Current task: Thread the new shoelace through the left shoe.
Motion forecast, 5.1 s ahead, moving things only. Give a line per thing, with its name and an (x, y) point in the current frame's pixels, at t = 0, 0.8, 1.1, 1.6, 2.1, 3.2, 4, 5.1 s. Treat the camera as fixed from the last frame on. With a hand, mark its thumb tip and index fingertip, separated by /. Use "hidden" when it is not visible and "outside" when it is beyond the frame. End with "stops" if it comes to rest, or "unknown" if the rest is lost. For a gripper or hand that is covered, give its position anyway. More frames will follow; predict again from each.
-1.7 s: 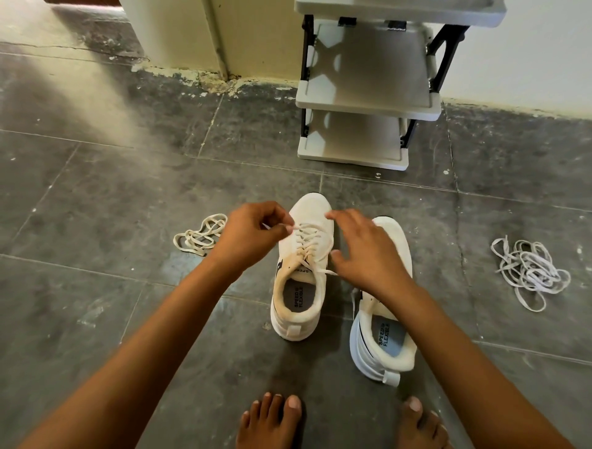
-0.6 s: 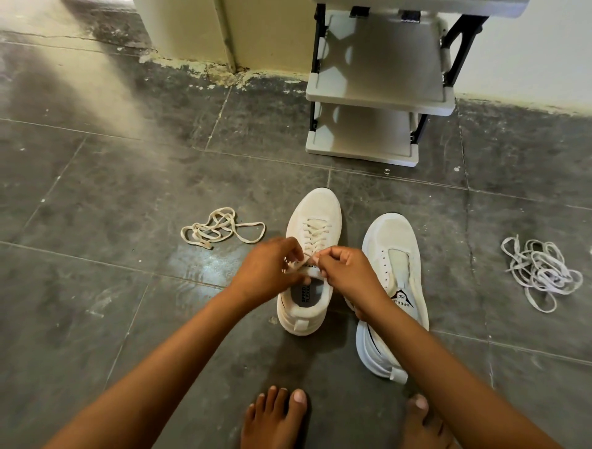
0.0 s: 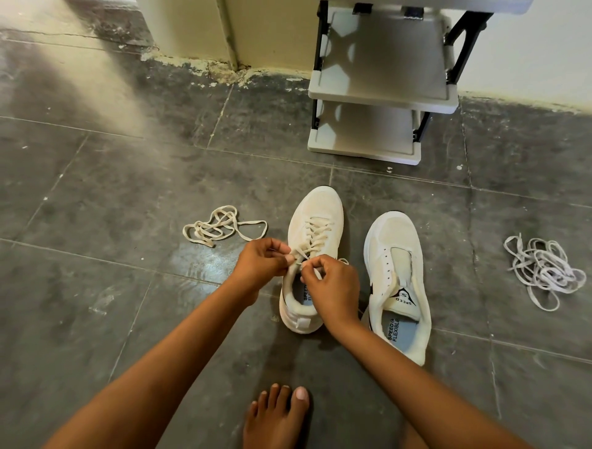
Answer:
cream shoelace: (312, 248) (314, 248) (313, 248) (317, 249) (316, 248) (307, 240) (326, 240) (332, 236)
left hand: (290, 259)/(290, 255) (299, 253)/(302, 247) (292, 253)/(292, 246) (293, 253)/(291, 257) (289, 230)/(291, 232) (278, 179)/(296, 182) (319, 158)/(330, 160) (337, 136)/(345, 134)
right hand: (304, 260)/(303, 269) (308, 257)/(307, 262) (304, 257)/(302, 261) (310, 279)/(333, 236) (316, 278)/(334, 236) (325, 262)/(328, 276) (373, 202)/(358, 202) (350, 138)/(347, 138)

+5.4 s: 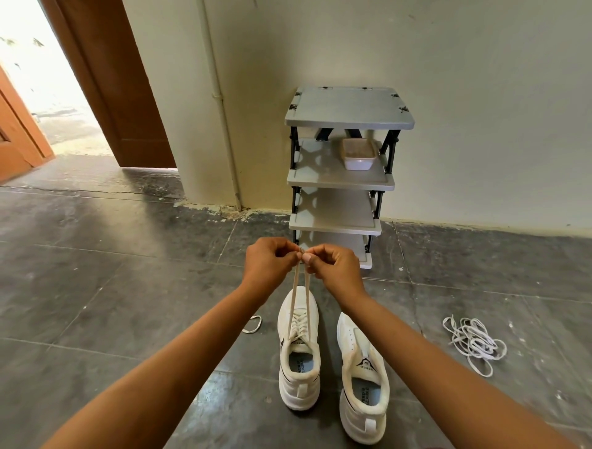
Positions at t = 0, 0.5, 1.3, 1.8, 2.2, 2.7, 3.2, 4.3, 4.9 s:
cream shoelace: (300, 305) (298, 311) (304, 324) (305, 324) (301, 324) (302, 325) (305, 326) (298, 332) (299, 330)
left hand: (299, 252)/(301, 251) (287, 272)/(294, 269) (301, 306)/(296, 302) (305, 307)/(305, 298) (292, 298)/(296, 302) (300, 311)/(308, 316) (313, 319)/(315, 310) (270, 323)/(270, 315) (280, 327)/(282, 329)
right hand: (304, 254)/(302, 253) (305, 280)/(303, 271) (309, 308)/(310, 305) (307, 305)/(308, 303) (301, 313)/(305, 311) (305, 308)/(309, 306) (314, 314)/(312, 315) (326, 325)/(321, 308) (310, 331)/(314, 331)

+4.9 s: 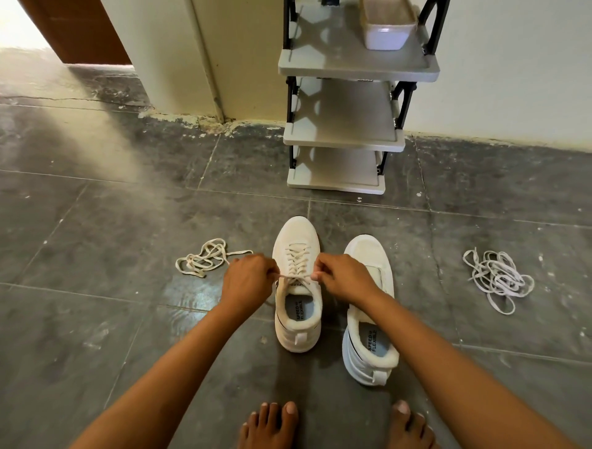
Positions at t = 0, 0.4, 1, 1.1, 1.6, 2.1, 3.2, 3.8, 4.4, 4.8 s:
left hand: (274, 267)/(277, 268) (272, 276)/(271, 275) (276, 275)/(267, 274) (303, 290)/(289, 281) (269, 271)/(271, 274) (273, 253)/(283, 257) (291, 274)/(298, 269) (292, 265)/(291, 264) (297, 278)/(295, 279) (301, 285)/(302, 271)
right hand: (311, 271)/(316, 271) (318, 282)/(318, 276) (324, 280)/(325, 280) (321, 279)/(323, 278) (321, 286)/(320, 286) (307, 260)/(291, 275) (295, 271)/(296, 265) (295, 271)/(300, 270) (297, 266)/(305, 266) (304, 265)/(307, 267)

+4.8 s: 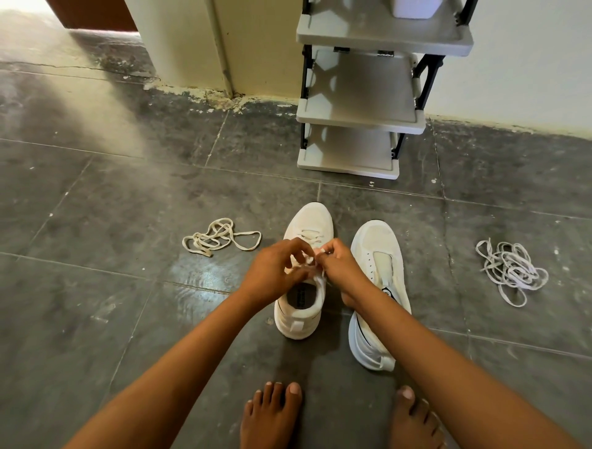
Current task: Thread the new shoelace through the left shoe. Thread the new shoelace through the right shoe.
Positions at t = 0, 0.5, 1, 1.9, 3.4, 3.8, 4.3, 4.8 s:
left hand: (311, 269)/(312, 255) (288, 250)/(285, 261) (267, 256)/(266, 271) (264, 255)/(268, 269) (189, 249)/(193, 249) (202, 248)/(195, 252) (206, 279)/(194, 283) (206, 263)/(208, 265)
right hand: (315, 249)/(318, 250) (322, 256)/(327, 261) (330, 267)/(335, 269) (334, 267)/(337, 267) (257, 230)/(256, 226) (240, 233)/(238, 234) (234, 245)/(219, 230) (216, 238)/(218, 235)

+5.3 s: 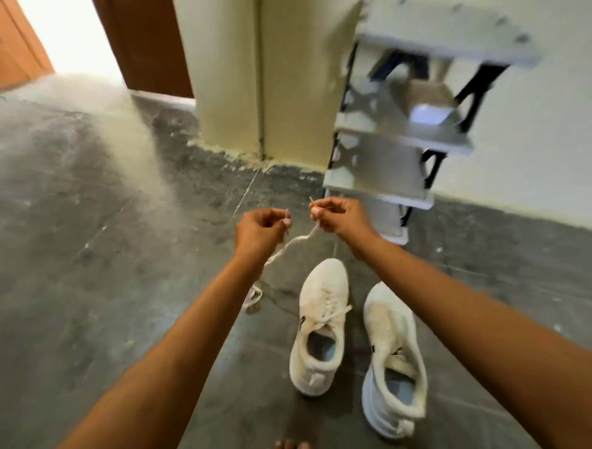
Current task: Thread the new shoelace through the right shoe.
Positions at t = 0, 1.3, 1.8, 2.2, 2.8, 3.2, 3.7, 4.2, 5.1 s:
cream shoelace: (276, 256) (471, 247) (486, 246) (476, 225) (451, 235) (471, 211) (421, 213) (422, 221) (450, 316)
left hand: (285, 223)/(289, 217) (506, 123)/(512, 121) (503, 114)/(511, 115) (402, 126)/(426, 130) (453, 166)/(438, 181) (439, 183)/(434, 200) (351, 180)/(343, 189) (374, 183)/(370, 197) (448, 225)/(457, 222)
right hand: (314, 214)/(309, 210) (508, 131)/(510, 126) (505, 124)/(502, 126) (466, 187)/(454, 204) (465, 206)/(466, 222) (488, 207)/(486, 222) (509, 254)/(506, 267) (528, 251)/(516, 251) (444, 240)/(435, 248)

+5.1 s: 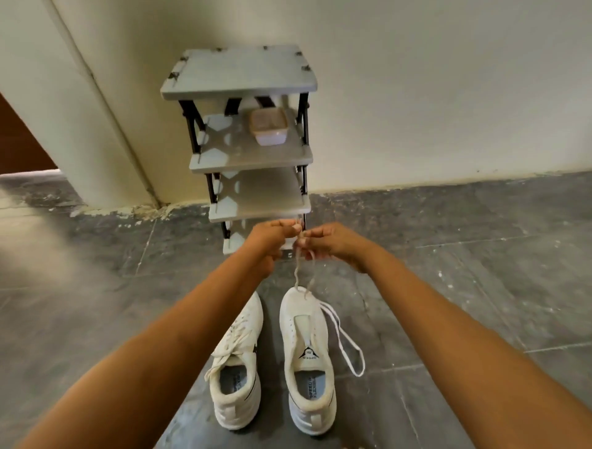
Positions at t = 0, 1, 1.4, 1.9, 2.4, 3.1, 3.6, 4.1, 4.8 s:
cream shoelace: (322, 306) (342, 330) (349, 318) (345, 319) (346, 320) (304, 314) (301, 314) (330, 321) (319, 322)
left hand: (299, 228)/(305, 223) (309, 326)/(291, 315) (278, 333)/(291, 325) (280, 333)/(292, 325) (287, 324)/(290, 323) (199, 212)/(206, 212) (266, 258)/(269, 264) (296, 317)/(286, 318) (281, 318)/(279, 308)
right hand: (300, 242)/(299, 249) (312, 298)/(307, 302) (303, 319)/(301, 325) (300, 318)/(299, 327) (296, 321)/(295, 326) (296, 335)/(315, 299) (298, 332)/(316, 298) (297, 334)/(314, 299) (353, 315)/(349, 300)

